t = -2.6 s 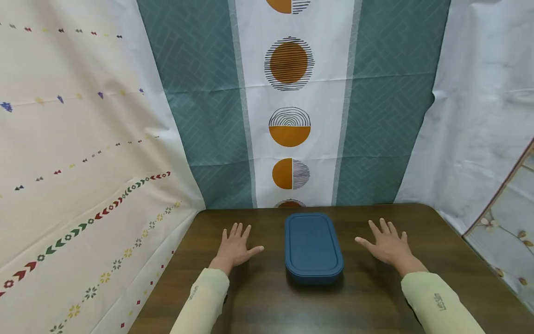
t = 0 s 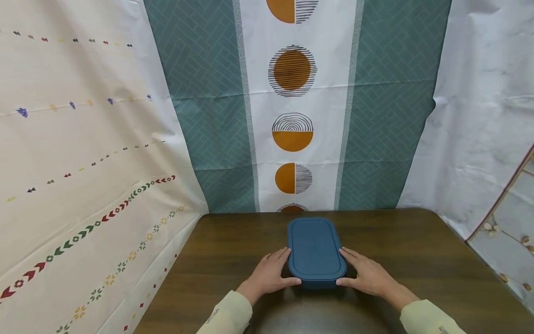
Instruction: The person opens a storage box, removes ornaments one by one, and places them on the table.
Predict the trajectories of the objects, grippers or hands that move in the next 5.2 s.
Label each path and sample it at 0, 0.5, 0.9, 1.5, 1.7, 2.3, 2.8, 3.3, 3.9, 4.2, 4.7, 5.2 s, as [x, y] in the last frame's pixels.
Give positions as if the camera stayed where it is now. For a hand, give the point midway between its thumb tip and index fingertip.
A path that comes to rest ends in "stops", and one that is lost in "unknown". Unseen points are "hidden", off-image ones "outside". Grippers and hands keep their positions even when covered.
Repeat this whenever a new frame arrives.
blue box lid: [315, 248] [316, 248] [315, 247] [314, 247] [314, 247] [313, 240] [286, 225] [251, 229] [232, 246] [233, 254] [233, 263] [235, 263]
right hand: [335, 266] [335, 266] [334, 264] [334, 267] [334, 266] [332, 254] [304, 239] [268, 241] [247, 260] [247, 268] [246, 273] [249, 259]

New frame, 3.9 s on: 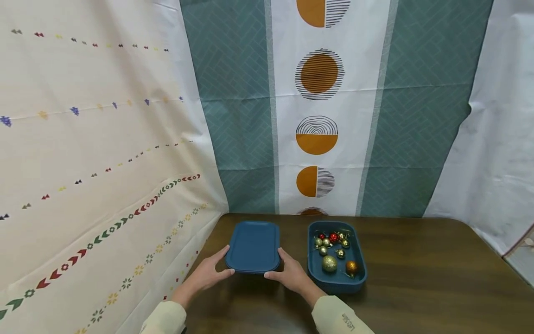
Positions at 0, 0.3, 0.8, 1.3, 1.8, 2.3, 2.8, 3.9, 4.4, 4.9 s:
blue box lid: [255, 246] [254, 254] [254, 263] stops
large glittery gold ornament: [330, 264] [330, 264] [330, 264] [330, 264] [330, 264] [330, 264] [330, 264] [329, 263] [328, 261] [327, 252]
left hand: [229, 258] [229, 266] [228, 268] [244, 253] [271, 247] [296, 248] [309, 255] [312, 263] stops
right hand: [269, 261] [268, 268] [267, 273] [271, 259] [302, 241] [329, 239] [329, 249] [325, 261] [325, 261] [324, 252]

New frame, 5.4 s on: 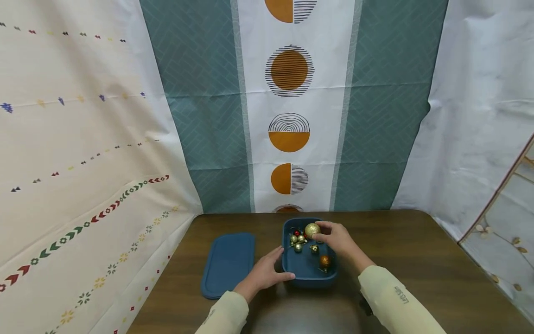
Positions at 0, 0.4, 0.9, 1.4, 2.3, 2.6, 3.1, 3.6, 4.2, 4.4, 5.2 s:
large glittery gold ornament: [312, 231] [337, 221] [357, 234] [351, 243] stops
right hand: [312, 230] [337, 221] [358, 233] [351, 242] [354, 238] [354, 232] [342, 224] [315, 225] [299, 237] [297, 241] [294, 244]

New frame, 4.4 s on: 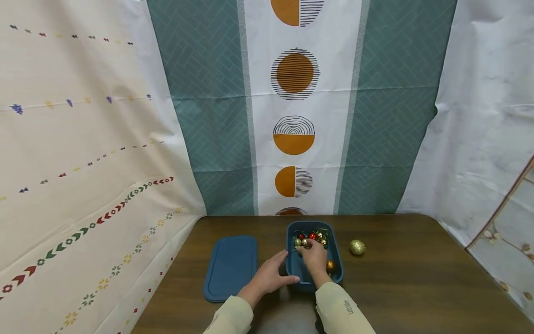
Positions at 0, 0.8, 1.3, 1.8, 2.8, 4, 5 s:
small gold ornament: [301, 250] [301, 250] [301, 249] [298, 249] [306, 235] [379, 230] [373, 255]
right hand: [301, 244] [298, 247] [298, 250] [296, 250] [305, 234] [380, 231] [374, 255]

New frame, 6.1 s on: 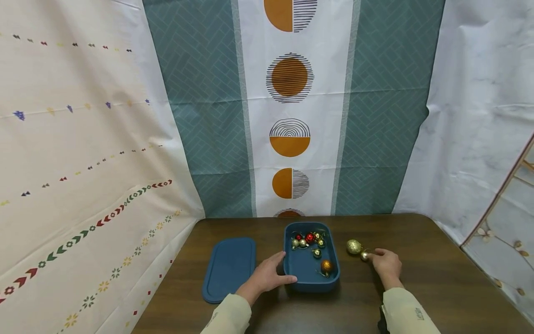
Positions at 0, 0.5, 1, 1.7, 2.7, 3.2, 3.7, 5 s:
right hand: [371, 252] [371, 245] [363, 235] [341, 226] [323, 228] [311, 232] [302, 237] [293, 241]

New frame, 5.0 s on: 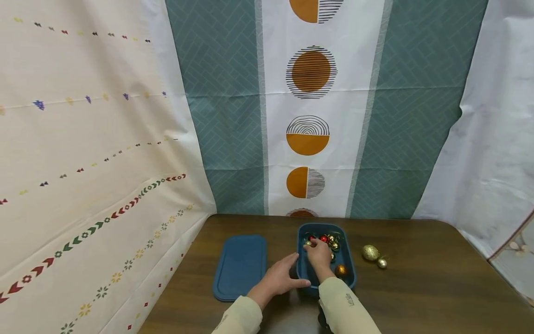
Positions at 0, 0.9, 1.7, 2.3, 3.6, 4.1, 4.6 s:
small gold ornament: [307, 245] [306, 244] [308, 246] [327, 228] [404, 259] [397, 268] [395, 269]
right hand: [307, 243] [302, 245] [305, 245] [327, 225] [405, 258] [397, 265] [395, 266]

